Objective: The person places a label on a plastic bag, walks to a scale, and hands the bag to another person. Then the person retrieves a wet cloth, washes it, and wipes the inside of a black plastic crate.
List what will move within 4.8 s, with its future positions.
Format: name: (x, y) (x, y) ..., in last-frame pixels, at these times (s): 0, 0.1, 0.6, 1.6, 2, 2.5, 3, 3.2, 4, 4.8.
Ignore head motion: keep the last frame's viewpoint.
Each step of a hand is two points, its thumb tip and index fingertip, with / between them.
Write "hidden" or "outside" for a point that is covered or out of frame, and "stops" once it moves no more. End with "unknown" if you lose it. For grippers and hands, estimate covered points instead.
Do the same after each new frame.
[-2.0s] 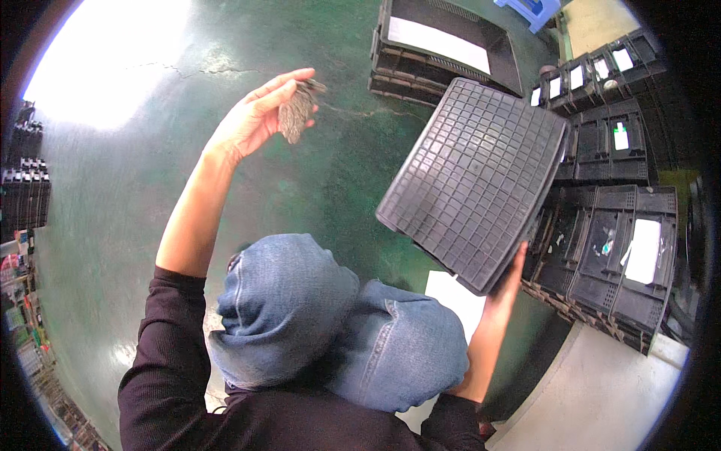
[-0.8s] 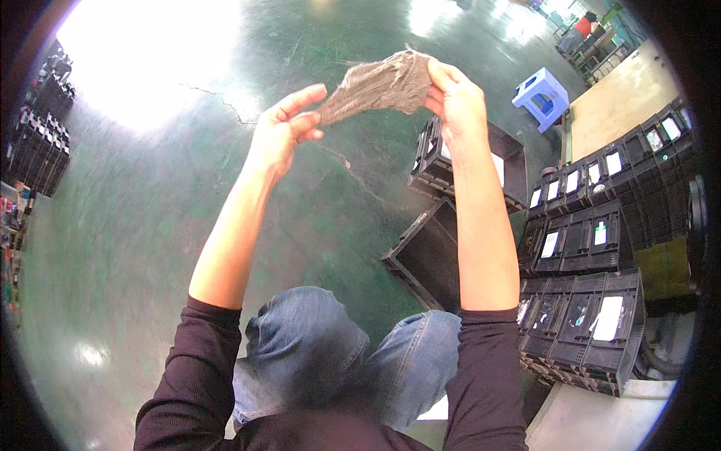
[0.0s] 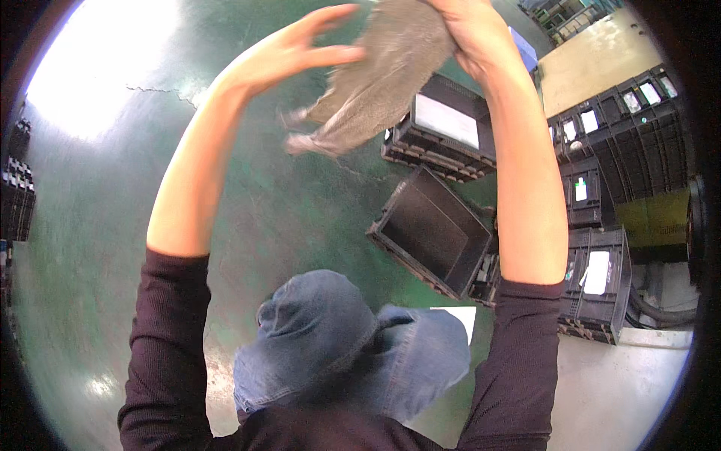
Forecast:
grey cloth rag: (381, 73) (409, 101) (490, 203) (448, 251) (407, 203) (404, 255) (390, 225) (423, 229) (397, 236) (446, 276)
left hand: (340, 63)/(350, 31) (431, 91)/(423, 74) (449, 159)/(444, 147) (396, 198)/(394, 181) (396, 195)/(396, 178) (399, 192)/(398, 176) (401, 194)/(401, 177) (400, 194)/(399, 178) (401, 193)/(401, 177) (395, 200)/(394, 183)
right hand: outside outside (552, 226)/(555, 225) (448, 249)/(452, 240) (387, 206)/(395, 196) (412, 275)/(408, 268) (396, 223)/(393, 215) (434, 228)/(434, 222) (402, 257)/(401, 247) (456, 270)/(450, 263)

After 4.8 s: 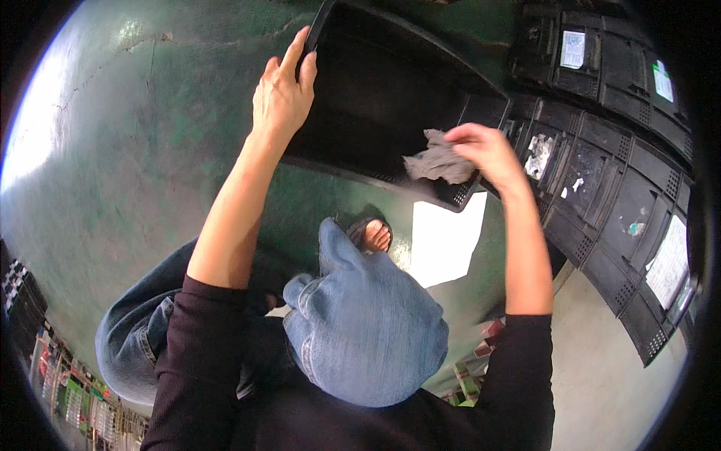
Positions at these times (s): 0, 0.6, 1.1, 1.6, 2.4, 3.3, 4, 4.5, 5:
grey cloth rag: (439, 161) (327, 153) (305, 135) (269, 130) (482, 123) (446, 120) (384, 71) (323, 142) (376, 167)
black plastic crate: (389, 107) (394, 106) (395, 111) (399, 115) (391, 116) (397, 121) (401, 126) (404, 129) (404, 131)
left hand: (312, 58)/(304, 30) (308, 54)/(302, 29) (324, 54)/(302, 32) (299, 69)/(317, 67) (324, 76)/(295, 50) (328, 75)/(308, 53) (335, 83)/(315, 65) (336, 79)/(313, 67) (339, 78)/(317, 66)
right hand: (456, 151)/(445, 140) (344, 159)/(344, 165) (294, 130)/(297, 132) (295, 104)/(283, 75) (491, 134)/(501, 118) (443, 127)/(449, 108) (393, 74)/(399, 76) (333, 146)/(324, 122) (379, 158)/(377, 145)

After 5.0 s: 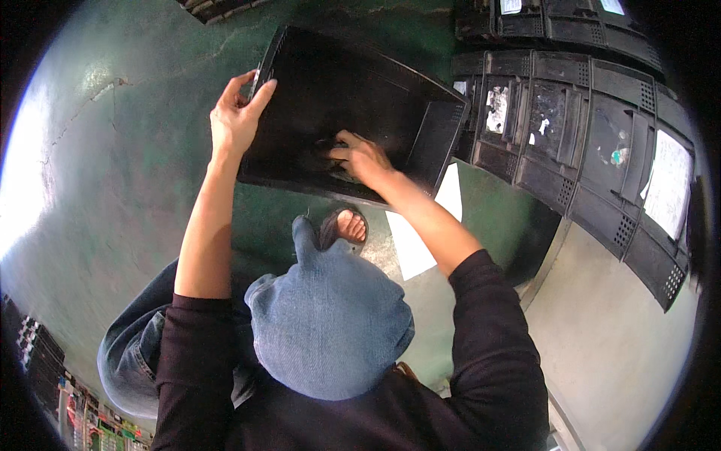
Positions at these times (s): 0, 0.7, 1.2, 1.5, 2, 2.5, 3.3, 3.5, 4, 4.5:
grey cloth rag: (338, 160) (335, 91) (198, 173) (169, 131) (102, 199) (95, 204) (104, 258) (106, 306) (96, 277) (150, 100)
black plastic crate: (349, 118) (337, 88) (337, 88) (337, 88) (337, 88) (337, 88) (94, 115) (54, 124) stops
white paper sheet: (419, 231) (424, 220) (448, 229) (540, 265) (336, 78) (315, 89) (77, 115) stops
black plastic crate: (220, 10) (220, 10) (220, 10) (220, 10) (220, 10) (220, 10) (220, 10) (220, 10) outside (291, 44)
left hand: (273, 84)/(256, 79) (357, 63)/(352, 62) (203, 170)/(207, 135) (156, 116)/(180, 80) (92, 201)/(103, 155) (86, 215)/(95, 160) (88, 262)/(93, 245) (93, 306)/(95, 290) (79, 285)/(85, 268) (155, 66)/(183, 39)
right hand: (338, 151)/(334, 139) (458, 196)/(460, 190) (480, 234)/(487, 239) (501, 243)/(516, 249) (306, 124)/(313, 104) (326, 110)/(338, 56) (151, 103)/(174, 79) (162, 13)/outside outside outside

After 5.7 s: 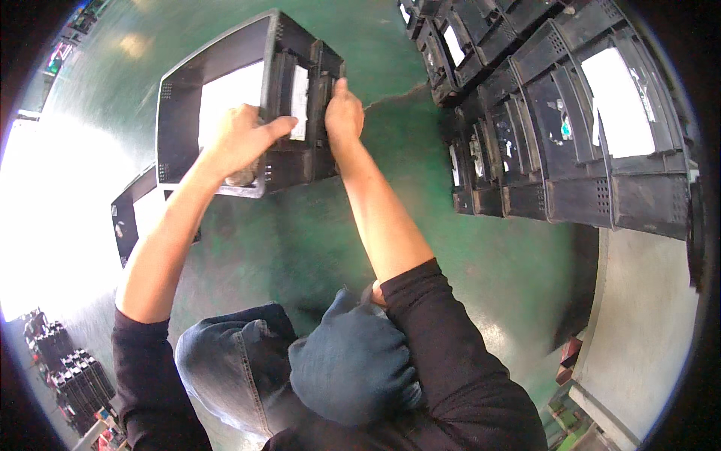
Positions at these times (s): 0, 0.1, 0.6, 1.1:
grey cloth rag: (240, 175) (224, 184) (135, 251) (196, 257)
black plastic crate with white label: (237, 107) (235, 116) (192, 123) (232, 166)
black plastic crate: (324, 124) (330, 126) (351, 102) (301, 67)
left hand: (293, 123)/(268, 137) (305, 136)/(275, 150) (149, 171)/(144, 170) (223, 202)/(228, 202)
right hand: (345, 78)/(335, 98) (348, 82)/(336, 101) (418, 123)/(402, 123) (260, 129)/(256, 118)

